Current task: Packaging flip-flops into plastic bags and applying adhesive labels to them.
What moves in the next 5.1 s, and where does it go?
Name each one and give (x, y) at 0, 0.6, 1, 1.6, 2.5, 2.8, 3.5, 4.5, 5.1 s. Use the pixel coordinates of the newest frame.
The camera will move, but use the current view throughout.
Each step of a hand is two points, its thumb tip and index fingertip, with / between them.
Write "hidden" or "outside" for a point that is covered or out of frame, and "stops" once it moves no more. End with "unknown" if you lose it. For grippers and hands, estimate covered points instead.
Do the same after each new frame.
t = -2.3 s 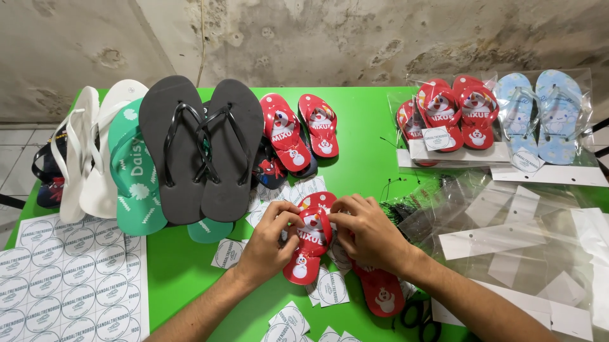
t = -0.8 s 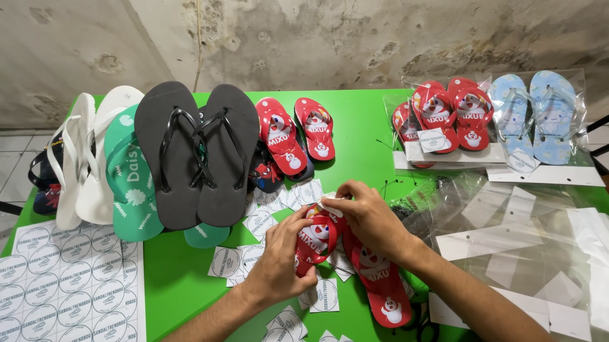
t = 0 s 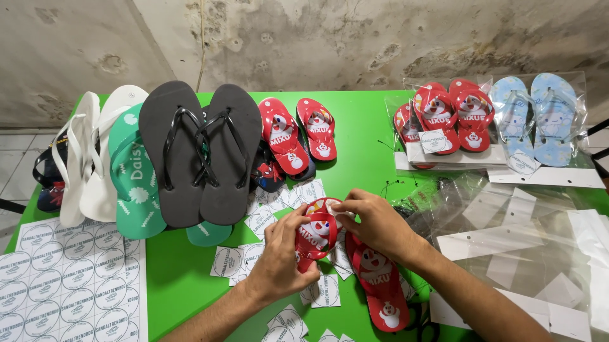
red Mixue flip-flop: (313, 237) (313, 234) (310, 227) (311, 229) (307, 231) (307, 230) (306, 230) (304, 226) (302, 225)
red Mixue flip-flop: (378, 278) (378, 278) (378, 278) (378, 278) (347, 259) (348, 260) (350, 258) (348, 250) (350, 250)
crumpled white tissue: (334, 206) (340, 217) (359, 196) (372, 262) (353, 235) (347, 224) (353, 213) (346, 203) (340, 209)
left hand: (311, 266)/(309, 221) (312, 263)/(306, 218) (310, 258)/(302, 219) (309, 258)/(309, 218) (332, 288)/(333, 271) (338, 313)/(335, 283) (335, 296)/(338, 282) (338, 296)/(339, 278) (338, 295)/(340, 276)
right hand: (337, 216)/(332, 207) (336, 225)/(335, 222) (356, 202)/(354, 196) (376, 260)/(380, 263) (353, 233)/(359, 237) (347, 226)/(348, 221) (357, 214)/(356, 214) (348, 206)/(340, 202) (348, 213)/(337, 210)

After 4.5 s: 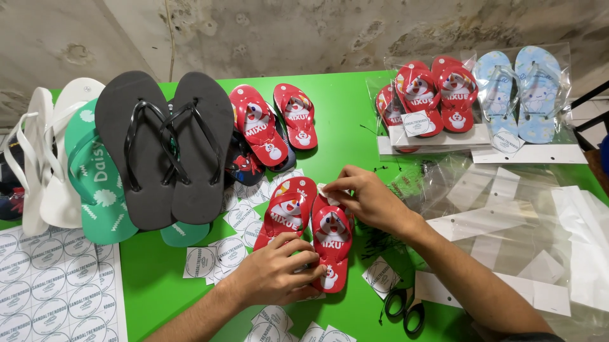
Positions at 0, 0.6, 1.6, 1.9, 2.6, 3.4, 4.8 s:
crumpled white tissue: (327, 193) (321, 199) (330, 197) (333, 196) (329, 201) (350, 196) (359, 215)
right hand: (330, 195)/(321, 191) (329, 203)/(318, 200) (341, 195)/(327, 207) (340, 190)/(330, 196) (341, 201)/(330, 207) (353, 196)/(347, 195) (354, 221)/(348, 217)

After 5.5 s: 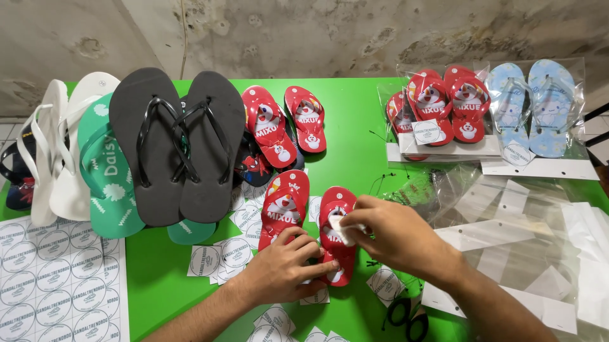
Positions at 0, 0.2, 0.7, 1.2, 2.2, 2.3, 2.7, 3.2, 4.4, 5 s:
crumpled white tissue: (342, 226) (332, 221) (332, 222) (332, 218) (331, 221) (328, 220) (327, 221) (327, 215) hidden hidden
left hand: (329, 280)/(334, 265) (325, 279)/(336, 261) (327, 276)/(331, 262) (328, 275)/(331, 261) (328, 273)/(328, 260) (327, 272)/(329, 259) (326, 271)/(329, 260) (322, 275)/(333, 259) (324, 271)/(323, 262) (323, 268)/(322, 261)
right hand: (347, 234)/(343, 230) (341, 233)/(341, 234) (355, 252)/(324, 227) (348, 249)/(328, 223) (351, 250)/(325, 224) (345, 247)/(325, 224) (349, 242)/(328, 229) (341, 219)/(326, 221) (323, 232)/(316, 228) (325, 229)/(317, 228)

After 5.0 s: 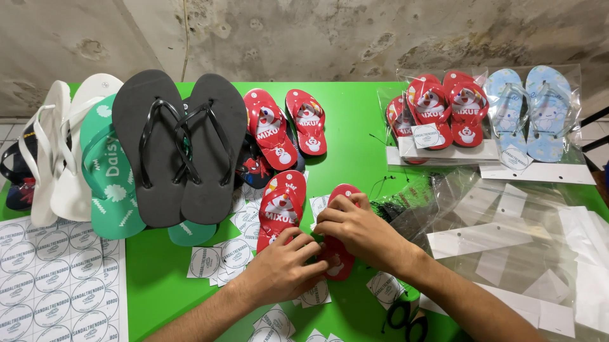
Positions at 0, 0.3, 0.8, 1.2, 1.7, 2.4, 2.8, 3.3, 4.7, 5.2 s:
crumpled white tissue: hidden hidden (322, 227) (321, 229) (342, 218) (342, 242) (343, 245) hidden (327, 229) (322, 241)
left hand: (324, 271)/(323, 264) (324, 271)/(324, 264) (325, 272)/(330, 260) (324, 273)/(334, 259) (323, 273)/(335, 259) (324, 272)/(337, 257) (324, 273)/(335, 257) (321, 263)/(326, 261) (307, 261)/(322, 266) (322, 267)/(313, 249)
right hand: (326, 233)/(318, 231) (325, 241)/(316, 231) (328, 236)/(332, 239) (327, 233)/(330, 235) (346, 231)/(351, 230) (347, 246)/(354, 255) (348, 252)/(352, 257) (346, 251)/(345, 254) (336, 253)/(327, 253) (332, 249)/(324, 251)

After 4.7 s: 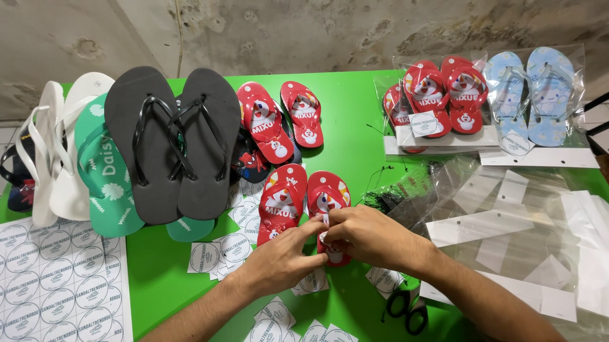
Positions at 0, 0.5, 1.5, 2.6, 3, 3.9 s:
crumpled white tissue: (324, 221) (320, 233) (331, 198) (358, 230) (345, 209) (328, 225)
left hand: (306, 253)/(321, 257) (321, 259)/(310, 241) (326, 274)/(334, 250) stops
right hand: (334, 245)/(325, 245) (330, 240)/(323, 243) (337, 202)/(326, 196) (361, 231)/(359, 236) (343, 210)/(342, 209) (341, 230)/(347, 235)

